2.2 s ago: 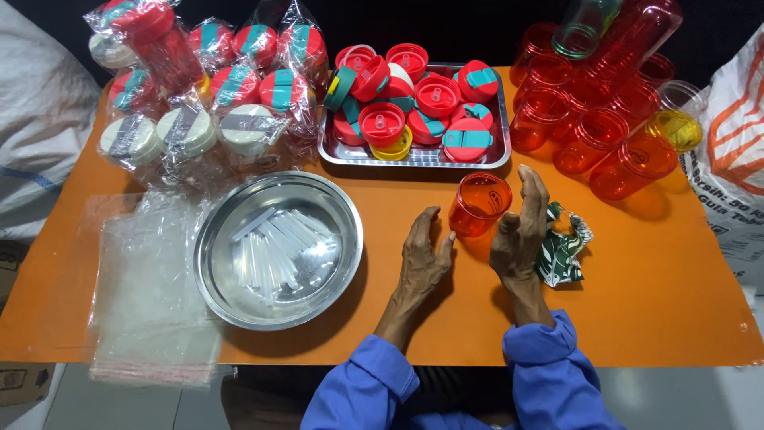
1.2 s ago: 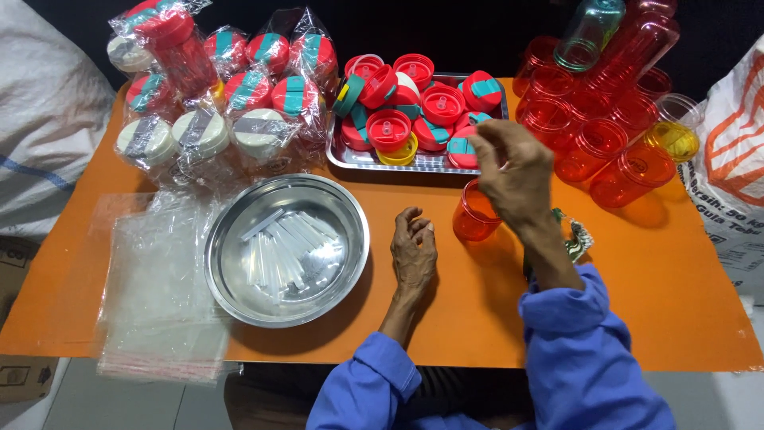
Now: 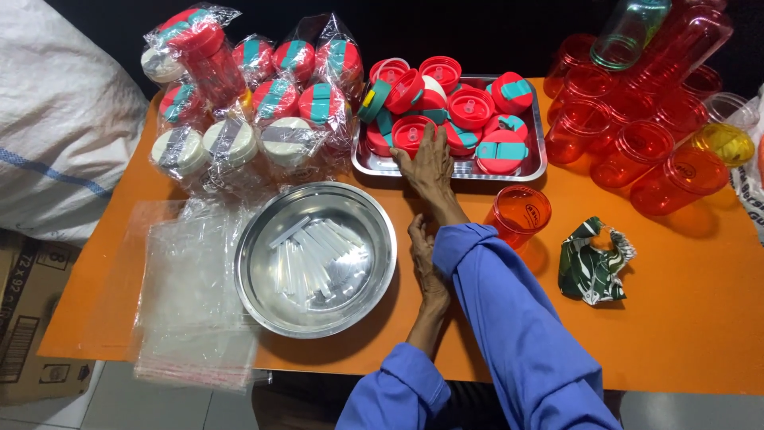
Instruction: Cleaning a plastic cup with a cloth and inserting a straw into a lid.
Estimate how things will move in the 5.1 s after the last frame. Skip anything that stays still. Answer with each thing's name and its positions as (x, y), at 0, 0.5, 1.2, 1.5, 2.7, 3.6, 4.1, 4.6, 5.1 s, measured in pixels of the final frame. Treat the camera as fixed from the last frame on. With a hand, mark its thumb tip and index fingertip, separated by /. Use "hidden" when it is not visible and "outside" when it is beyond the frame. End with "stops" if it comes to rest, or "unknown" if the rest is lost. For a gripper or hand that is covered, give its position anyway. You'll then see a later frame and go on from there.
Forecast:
red lid with teal flap: (412, 133) (413, 132) (437, 133) (431, 167) (438, 267) (444, 283) (455, 293) (481, 343) (475, 320)
green and white patterned cloth: (593, 263) (593, 263) (593, 263) (593, 263) (593, 263) (600, 261) (587, 291) (481, 292) (485, 351)
left hand: (442, 237)/(422, 213) (443, 237)/(425, 215) (433, 235)/(425, 212) (430, 240)/(422, 218) (397, 245)/(437, 241) (417, 254)/(442, 265) (413, 263)/(451, 265) (446, 290)/(489, 288) (430, 295)/(477, 288)
right hand: (393, 151)/(431, 120) (394, 144)/(435, 123) (460, 124)/(437, 135) (463, 156)/(425, 170) (440, 270)/(435, 253) (559, 277)/(596, 251) (585, 311)/(585, 302) (503, 326)/(484, 310) (477, 369)/(478, 349)

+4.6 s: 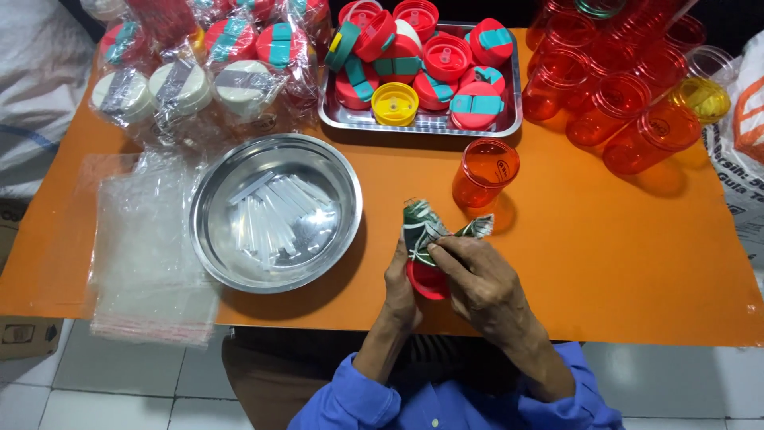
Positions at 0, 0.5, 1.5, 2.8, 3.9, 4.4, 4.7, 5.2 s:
red lid with teal flap: (427, 277) (422, 253) (414, 269) (404, 264) hidden (401, 268) (391, 233) (400, 243)
green and white patterned cloth: (432, 232) (436, 287) (429, 274) (423, 255) (414, 253) (437, 234) (418, 259) (413, 232)
left hand: (403, 233)/(444, 232) (385, 237)/(431, 231) (399, 234)/(432, 250) (382, 237)/(414, 230) (397, 237)/(420, 233) (391, 234)/(422, 239) (368, 225)/(393, 226) (394, 227)/(417, 226)
right hand: (451, 263)/(433, 248) (425, 303)/(427, 285) (446, 273)/(428, 254) (432, 242)/(426, 235) (416, 280)/(429, 292) (438, 249)/(457, 276) (416, 280)/(434, 299) (422, 261)/(425, 238)

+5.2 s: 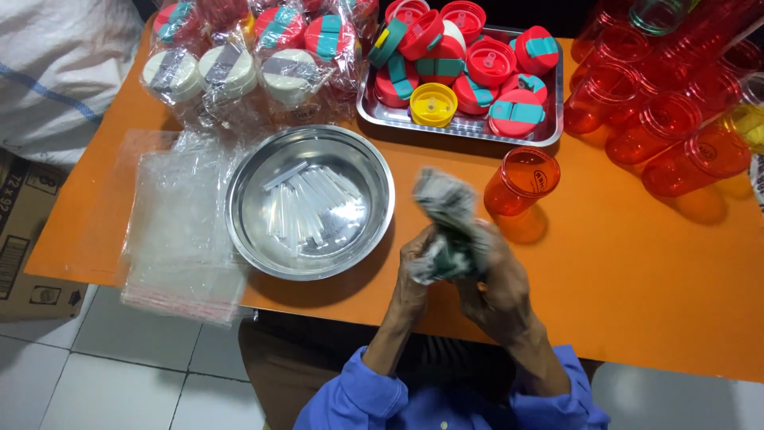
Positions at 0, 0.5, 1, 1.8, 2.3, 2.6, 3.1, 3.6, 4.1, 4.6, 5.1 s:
red lid with teal flap: (435, 240) (442, 250) (446, 230) (441, 259) (447, 272) (451, 267) (450, 271) (447, 274) (448, 261) (450, 277) (437, 266)
green and white patterned cloth: (449, 229) (464, 210) (433, 244) (470, 228) (456, 224) (470, 233) (473, 227) (463, 231) (486, 226) (470, 223) (473, 228)
left hand: (433, 222)/(454, 224) (432, 229)/(442, 224) (407, 202)/(450, 217) (416, 230)/(446, 219) (432, 244)/(459, 233) (437, 237)/(466, 248) (421, 242)/(451, 233) (445, 242)/(467, 237) (414, 238)/(445, 232) (442, 238)/(464, 269) (422, 237)/(461, 238)
right hand: (463, 259)/(467, 236) (473, 250)/(461, 222) (429, 280)/(431, 256) (469, 257)/(462, 234) (474, 242)/(464, 237) (470, 269)/(473, 252) (509, 259)/(487, 247) (478, 262)/(461, 242) (503, 239)/(489, 246) (471, 252)/(468, 234) (459, 264)/(469, 240)

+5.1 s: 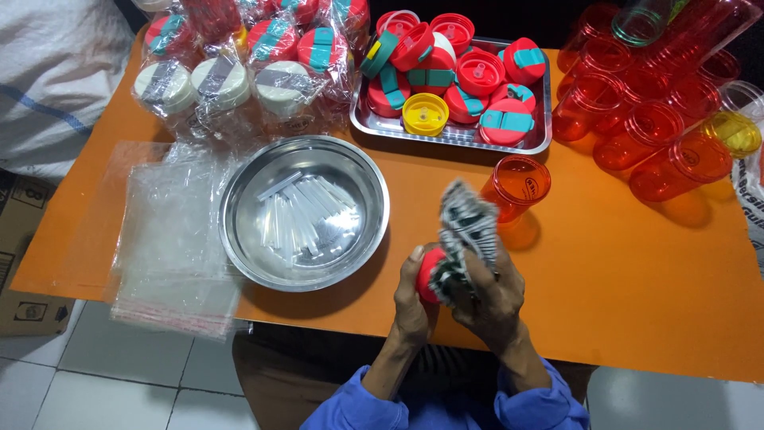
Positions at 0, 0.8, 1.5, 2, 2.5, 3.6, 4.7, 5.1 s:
red lid with teal flap: (431, 275) (441, 241) (436, 247) (433, 251) (426, 251) (420, 253) (429, 255) (424, 238)
green and white patterned cloth: (466, 236) (437, 267) (437, 249) (476, 244) (455, 249) (441, 259) (462, 234) (433, 260)
left hand: (415, 246)/(454, 247) (401, 240)/(431, 216) (417, 243)/(446, 232) (394, 245)/(440, 229) (409, 238)/(436, 221) (433, 224)/(459, 229) (396, 233)/(440, 221) (390, 229)/(435, 231)
right hand: (453, 273)/(462, 248) (432, 308)/(435, 277) (428, 279)/(430, 250) (471, 268)/(475, 238) (450, 260)/(449, 234) (441, 265)/(442, 243) (477, 247)/(474, 224) (433, 292)/(441, 249)

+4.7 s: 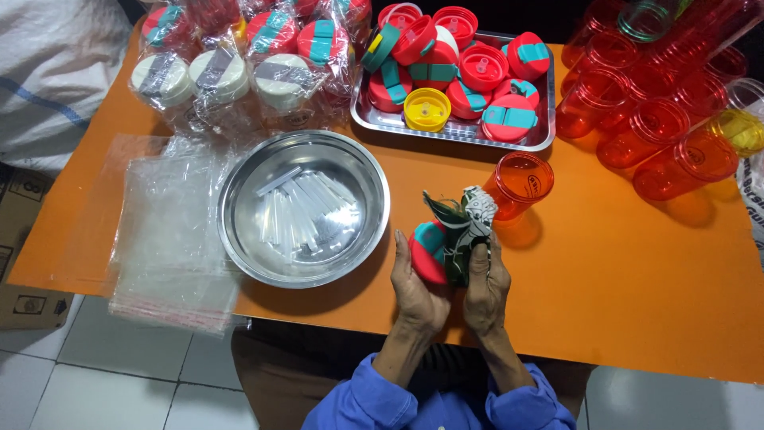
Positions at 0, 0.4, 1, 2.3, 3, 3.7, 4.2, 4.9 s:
red lid with teal flap: (431, 251) (426, 233) hidden (420, 227) (433, 256) (433, 248) (441, 240) (426, 228)
green and white patterned cloth: (464, 231) (436, 256) (434, 234) (441, 252) (458, 240) (491, 265) (568, 245) (569, 250)
left hand: (398, 228)/(443, 217) (392, 224)/(437, 226) (417, 245)/(451, 232) (410, 231)/(422, 205) (412, 225)/(445, 232) (403, 226)/(435, 223) (468, 255)/(437, 214) (463, 260)/(422, 206)
right hand: (479, 244)/(477, 220) (435, 288)/(443, 245) (439, 244)/(429, 226) (435, 279)/(439, 238) (458, 259)/(463, 234) (499, 279)/(516, 257) (569, 243)/(617, 229) (584, 259)/(617, 234)

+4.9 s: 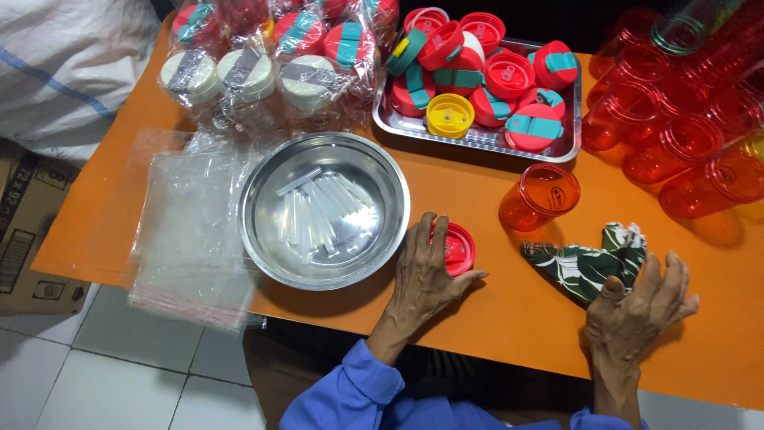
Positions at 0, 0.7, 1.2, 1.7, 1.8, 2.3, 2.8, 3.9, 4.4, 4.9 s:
short translucent straw: hidden hidden hidden hidden hidden hidden hidden (453, 190) (469, 224) (461, 225)
left hand: (485, 274)/(445, 217) (479, 266)/(434, 216) (441, 275)/(437, 240) (423, 300)/(427, 279) (440, 295)/(429, 259) (413, 310)/(405, 309) (340, 209)/(340, 183) (460, 197)/(450, 166) (472, 273)/(448, 220) (464, 264)/(446, 217)
right hand: (615, 281)/(648, 256) (534, 263)/(538, 246) (391, 219)/(379, 205) (367, 194)/(362, 187) (369, 199)/(364, 190) (369, 202)/(365, 193) (358, 205)/(361, 188) (447, 206)/(445, 193) (463, 230)/(458, 225) (453, 231)/(451, 224)

